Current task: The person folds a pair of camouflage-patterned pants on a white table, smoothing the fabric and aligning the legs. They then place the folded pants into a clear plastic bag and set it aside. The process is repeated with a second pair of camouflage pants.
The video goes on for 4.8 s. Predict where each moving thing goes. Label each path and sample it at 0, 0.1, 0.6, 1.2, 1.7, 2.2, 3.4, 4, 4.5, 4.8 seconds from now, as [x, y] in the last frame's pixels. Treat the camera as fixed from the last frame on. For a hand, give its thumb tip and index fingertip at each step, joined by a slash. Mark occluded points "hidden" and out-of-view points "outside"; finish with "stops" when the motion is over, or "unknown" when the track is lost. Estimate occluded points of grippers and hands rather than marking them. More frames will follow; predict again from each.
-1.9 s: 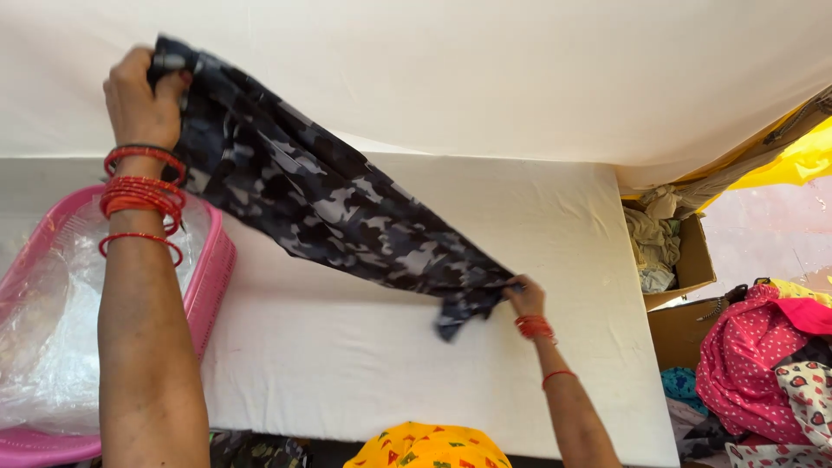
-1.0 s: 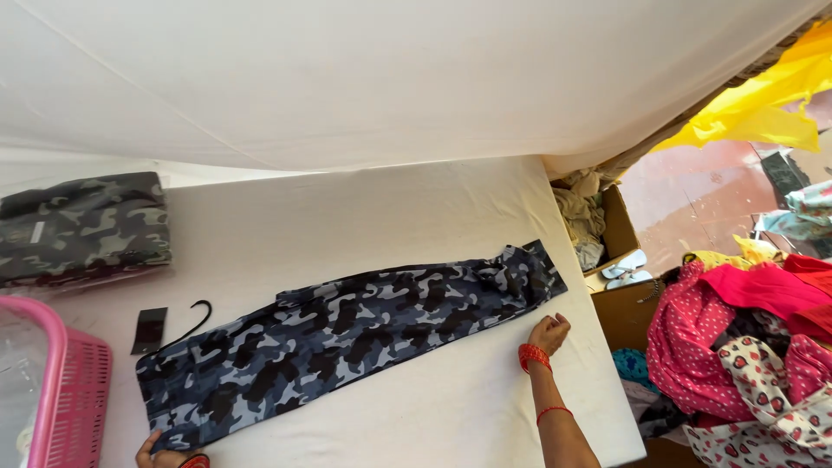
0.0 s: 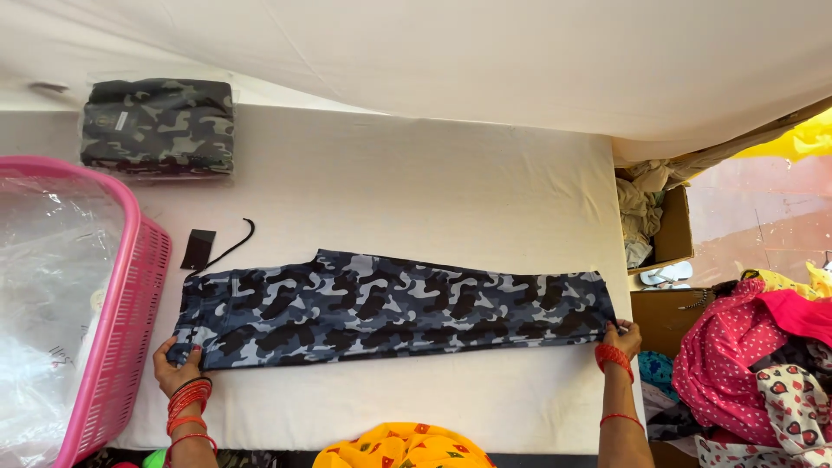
blue camouflage pants: [383, 306] [386, 306] [389, 306] [389, 306] [389, 306] [372, 308] [358, 249] stops
left hand: [199, 350]/[174, 339] [196, 354]/[169, 342] [267, 318]/[251, 300] [317, 248]/[314, 227] [349, 266]/[327, 243] [235, 384]/[235, 355] [278, 314]/[258, 292] [209, 329]/[201, 309] [363, 290]/[356, 264] [337, 276]/[335, 252]
right hand: [610, 318]/[619, 320] [616, 316]/[624, 318] [569, 297]/[585, 284] [576, 267]/[593, 250] [573, 282]/[589, 271] [570, 332]/[568, 325] [438, 300]/[444, 272] [570, 287]/[604, 278] [455, 292]/[480, 267] [470, 287]/[484, 257]

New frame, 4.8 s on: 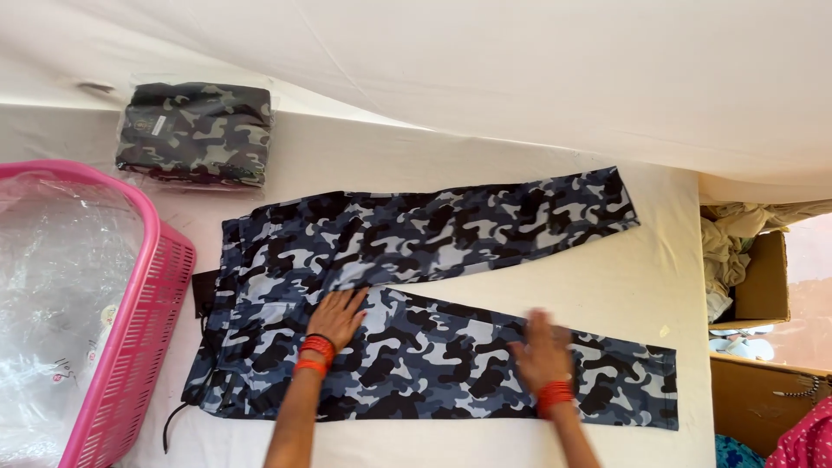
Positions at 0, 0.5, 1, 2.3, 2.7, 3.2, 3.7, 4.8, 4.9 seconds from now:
blue camouflage pants: [387, 292] [387, 292] [394, 279] [418, 337] [418, 367] [420, 376] [420, 371] [424, 354] [423, 353]
left hand: [367, 314]/[368, 286] [272, 331]/[260, 306] [264, 267]/[266, 237] [215, 376]/[217, 357] [226, 408]/[236, 387] [222, 402]/[212, 381] [362, 322]/[377, 306] [351, 283]/[352, 280] [349, 286]/[353, 275]
right hand: [514, 343]/[534, 311] [660, 354]/[689, 341] [622, 255]/[627, 227] [694, 326]/[694, 320] [684, 417]/[678, 388] [671, 403]/[696, 393] [653, 379]/[662, 356] [671, 351]/[671, 347] [671, 348]/[672, 344]

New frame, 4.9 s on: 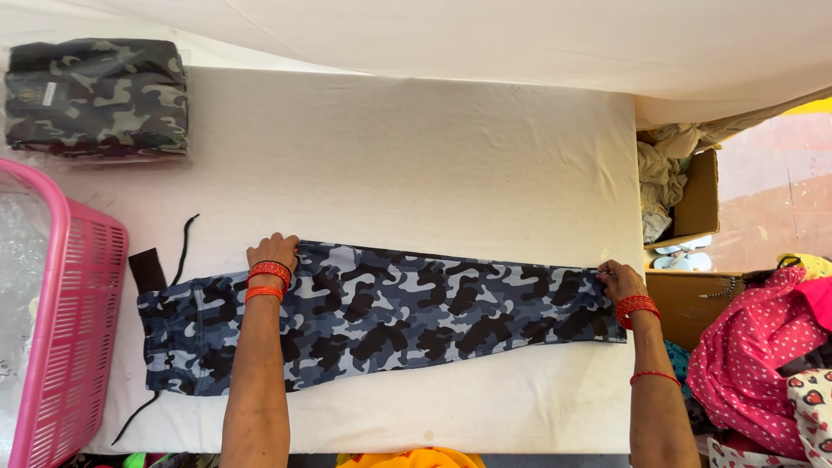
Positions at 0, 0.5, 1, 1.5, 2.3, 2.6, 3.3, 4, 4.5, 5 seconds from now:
blue camouflage pants: [370, 309] [368, 305] [361, 313] [374, 308] [389, 326] [364, 324] [364, 324] [364, 324] [364, 324] [375, 326]
left hand: [291, 255]/[295, 244] [291, 253]/[292, 242] [347, 333]/[334, 302] [297, 356]/[274, 336] [186, 380]/[178, 391] [204, 365]/[164, 376] [232, 295]/[218, 271] [218, 324]/[191, 304] [226, 317]/[210, 294] [307, 260]/[316, 250]
right hand: [599, 275]/[600, 271] [597, 265]/[597, 259] [527, 313]/[553, 290] [586, 318]/[620, 323] [614, 321]/[624, 329] [599, 311]/[625, 318] [506, 306]/[541, 291] [554, 299]/[580, 275] [590, 295]/[621, 277] [503, 361]/[515, 336]

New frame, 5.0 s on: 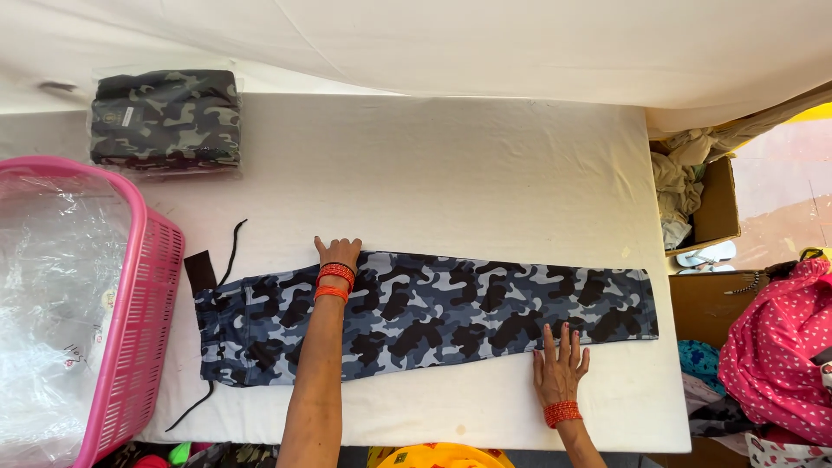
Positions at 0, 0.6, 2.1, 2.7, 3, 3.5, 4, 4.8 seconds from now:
left hand: [347, 260]/[355, 251] [342, 298]/[352, 286] [363, 288]/[347, 259] [253, 300]/[217, 291] [374, 274]/[362, 249] [374, 281]/[362, 255] [375, 281]/[364, 255] [374, 394]/[361, 369]
right hand: [536, 350]/[547, 325] [496, 338]/[500, 312] [528, 266]/[547, 241] [496, 271]/[524, 247] [389, 287]/[403, 254] [573, 261]/[585, 236] [626, 263]/[651, 250] [609, 296]/[630, 304]

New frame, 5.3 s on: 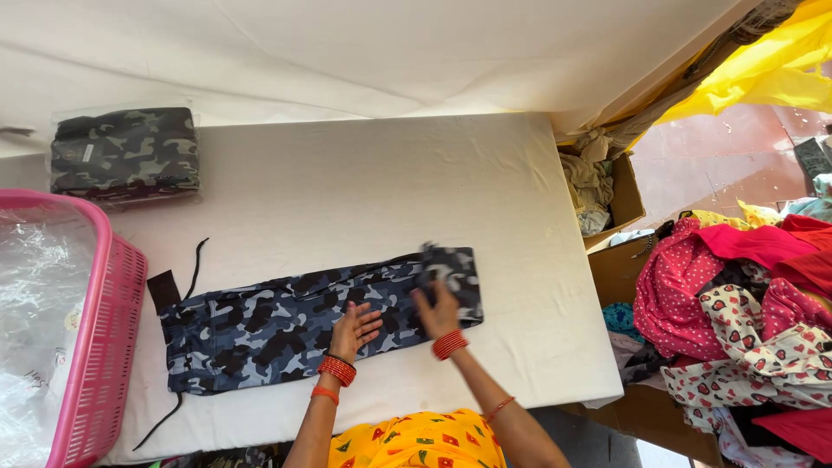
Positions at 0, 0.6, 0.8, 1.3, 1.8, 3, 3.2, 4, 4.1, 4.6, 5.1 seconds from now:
blue camouflage pants: [331, 321] [304, 317] [299, 319] [302, 317] [308, 321] [408, 318] [408, 322] [344, 308] stops
left hand: [352, 305]/[368, 306] [338, 292]/[336, 300] [318, 293]/[318, 290] [299, 328]/[276, 304] [348, 347]/[337, 323] [418, 316]/[419, 299] [415, 320]/[420, 302] [391, 385]/[406, 378] [393, 395]/[408, 389] [374, 374]/[389, 377] [343, 302]/[333, 274]
right hand: [416, 292]/[426, 287] [356, 382]/[351, 354] [363, 373]/[371, 337] [393, 341]/[396, 332] [420, 285]/[441, 284] [534, 304]/[532, 303] [521, 307]/[521, 305] [295, 304]/[303, 298] [290, 301]/[297, 295] [290, 312]/[291, 300] [360, 294]/[378, 265]

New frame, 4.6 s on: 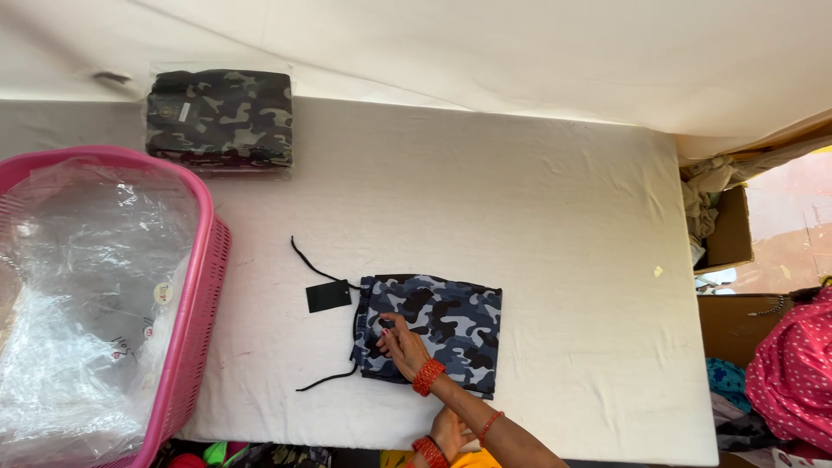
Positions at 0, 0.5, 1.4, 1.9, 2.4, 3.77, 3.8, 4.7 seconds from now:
blue camouflage pants: [432, 331] [432, 331] [432, 331] [432, 331] [431, 334] [493, 299] stops
left hand: [456, 403]/[471, 408] [439, 326]/[432, 294] [375, 301]/[364, 311] [413, 321]/[401, 296] [374, 333]/[358, 308] [413, 365]/[411, 337] [412, 367]/[410, 344] [443, 340]/[443, 337]
right hand: [387, 331]/[386, 316] [459, 320]/[481, 291] [474, 331]/[493, 304] [447, 344]/[467, 313] [486, 364]/[507, 336] [491, 389]/[491, 354] [491, 390]/[490, 356] [461, 358]/[462, 355]

